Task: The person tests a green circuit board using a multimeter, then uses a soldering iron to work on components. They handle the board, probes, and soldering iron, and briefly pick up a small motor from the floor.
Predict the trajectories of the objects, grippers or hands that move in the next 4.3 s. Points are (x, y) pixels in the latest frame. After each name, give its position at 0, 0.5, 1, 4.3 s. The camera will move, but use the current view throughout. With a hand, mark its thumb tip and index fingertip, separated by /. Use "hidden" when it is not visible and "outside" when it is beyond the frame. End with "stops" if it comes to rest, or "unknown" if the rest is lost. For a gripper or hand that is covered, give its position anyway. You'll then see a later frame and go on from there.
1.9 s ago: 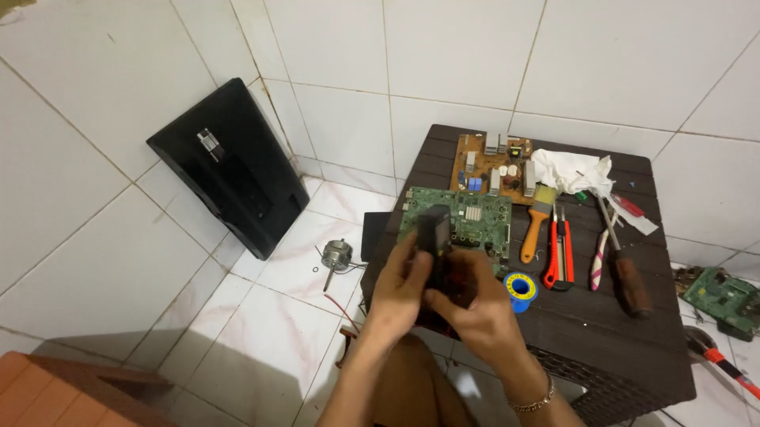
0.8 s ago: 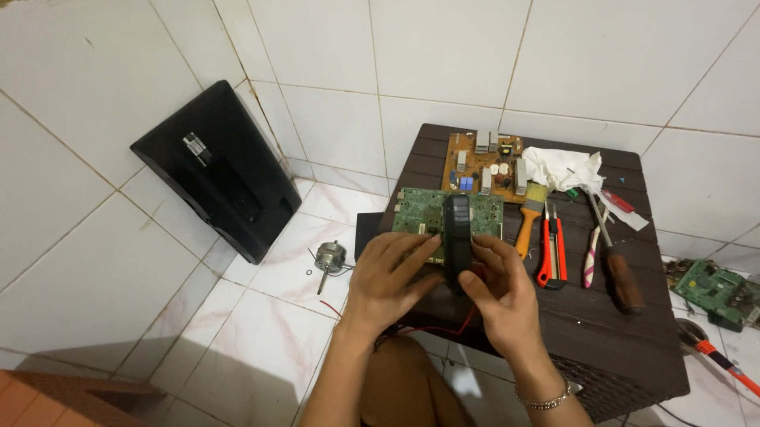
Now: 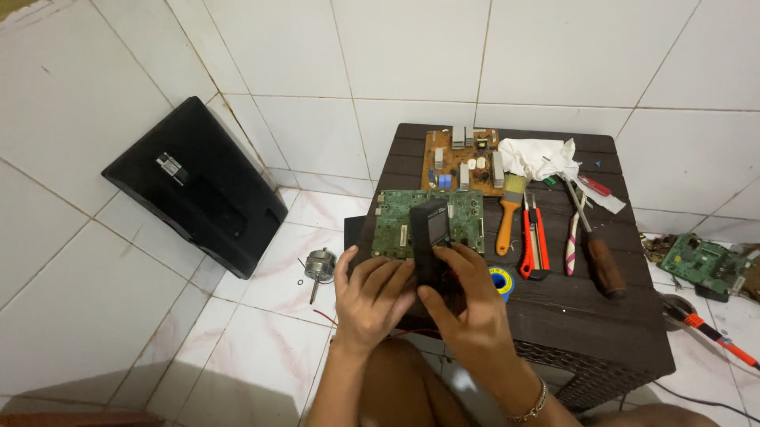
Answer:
black digital multimeter: (430, 243) (423, 253) (438, 244) (411, 132)
left hand: (418, 281)/(410, 266) (402, 279)/(405, 267) (421, 270)/(419, 261) (397, 138)/(399, 133)
right hand: (427, 289)/(438, 251) (437, 290)/(453, 251) (453, 270)/(458, 239) unknown

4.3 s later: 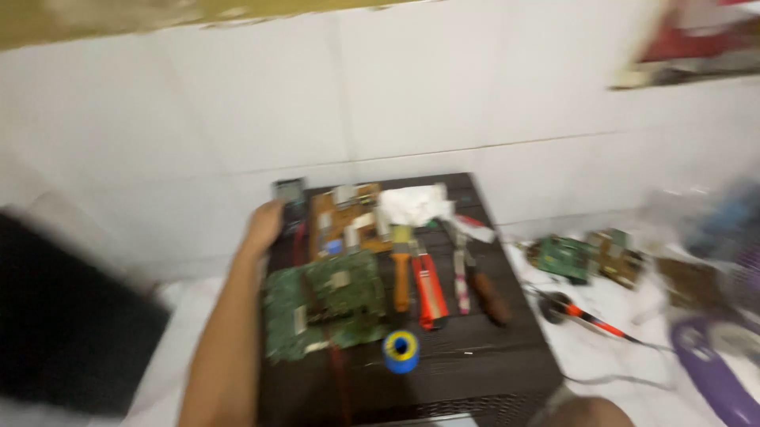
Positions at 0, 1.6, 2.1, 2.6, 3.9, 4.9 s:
red test probe with lead: hidden outside outside (464, 411) outside (344, 294)
black test probe with lead: hidden hidden outside outside (469, 426) (414, 260)
left hand: (281, 211)/(283, 205) (244, 405)/(270, 426) (316, 407)/(345, 407) outside (421, 423)/(421, 410) (359, 280)/(358, 276)

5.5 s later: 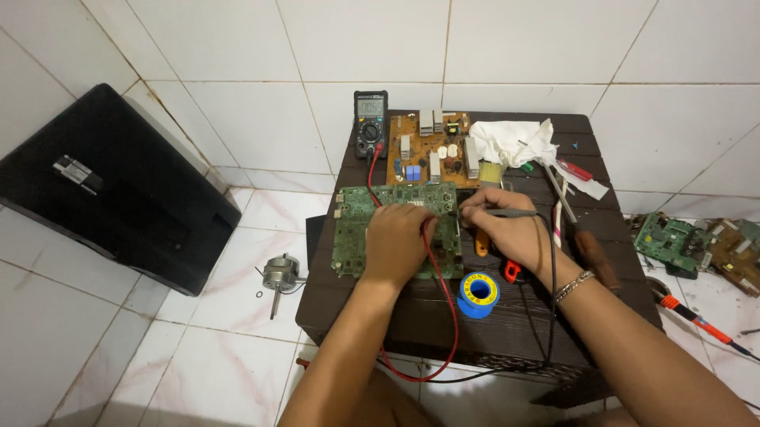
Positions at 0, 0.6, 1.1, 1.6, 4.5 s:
red test probe with lead: (427, 230) (429, 229) (427, 230) (430, 231) (436, 265)
curved amber-brown plastic tool: (303, 363) (303, 363) (303, 363) (303, 363) (240, 334)
left hand: (435, 222)/(431, 220) (436, 222)/(433, 222) (436, 222)/(431, 223) (436, 220)/(431, 224) (178, 321)/(197, 317)
right hand: (462, 212)/(459, 209) (460, 211)/(457, 209) (461, 211)/(456, 208) (464, 214)/(460, 209) (392, 294)/(375, 265)

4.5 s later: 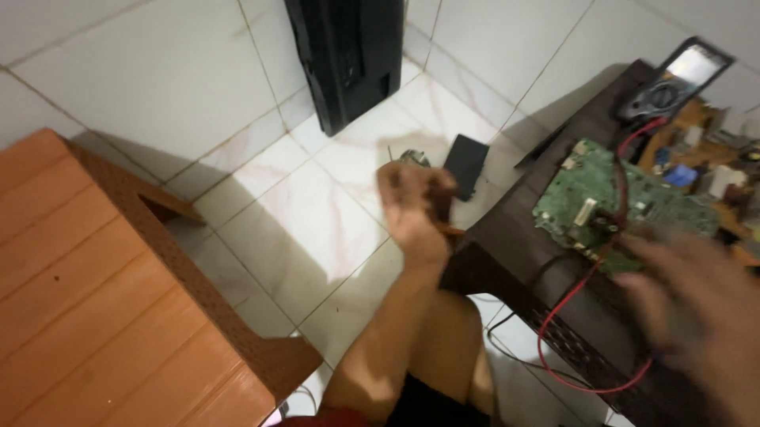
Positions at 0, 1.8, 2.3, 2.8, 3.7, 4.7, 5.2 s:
red test probe with lead: (591, 273) (591, 273) (591, 273) (591, 273) (591, 273) (591, 273) (607, 250)
curved amber-brown plastic tool: (437, 213) hidden hidden (565, 272) (671, 150) outside outside

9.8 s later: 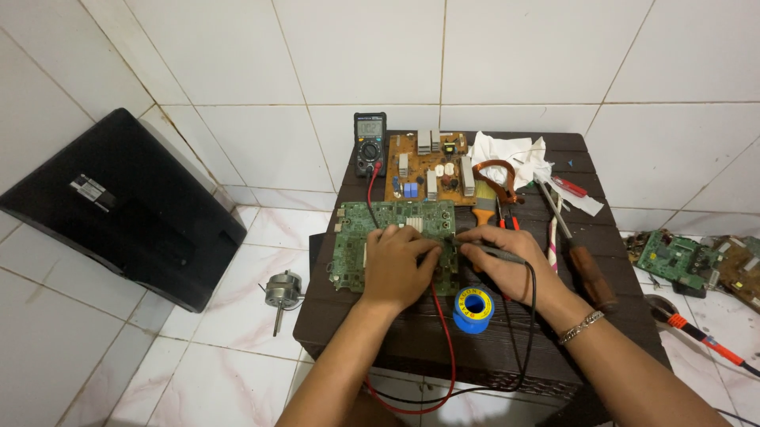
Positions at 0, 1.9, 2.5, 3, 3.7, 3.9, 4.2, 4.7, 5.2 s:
red test probe with lead: (429, 266) (432, 293) (433, 289) (457, 272) (396, 240) (395, 237) (397, 229) (410, 218) (425, 222)
black test probe with lead: (499, 253) (532, 232) (532, 239) (515, 280) (481, 246) (479, 243) (477, 228) (479, 198) (489, 188)
left hand: (438, 250)/(436, 248) outside (433, 330)/(432, 319) (436, 285)/(442, 271) (416, 229)/(420, 217) (413, 224)/(417, 216) (426, 213)/(422, 214) (423, 210)/(423, 203) (428, 214)/(431, 213)
right hand: (465, 250)/(457, 240) (514, 220)/(515, 202) (514, 221)/(507, 207) (477, 262)/(469, 252) (444, 241)/(440, 212) (434, 224)/(427, 213) (443, 212)/(435, 210) (442, 191)/(441, 176) (460, 199)/(456, 197)

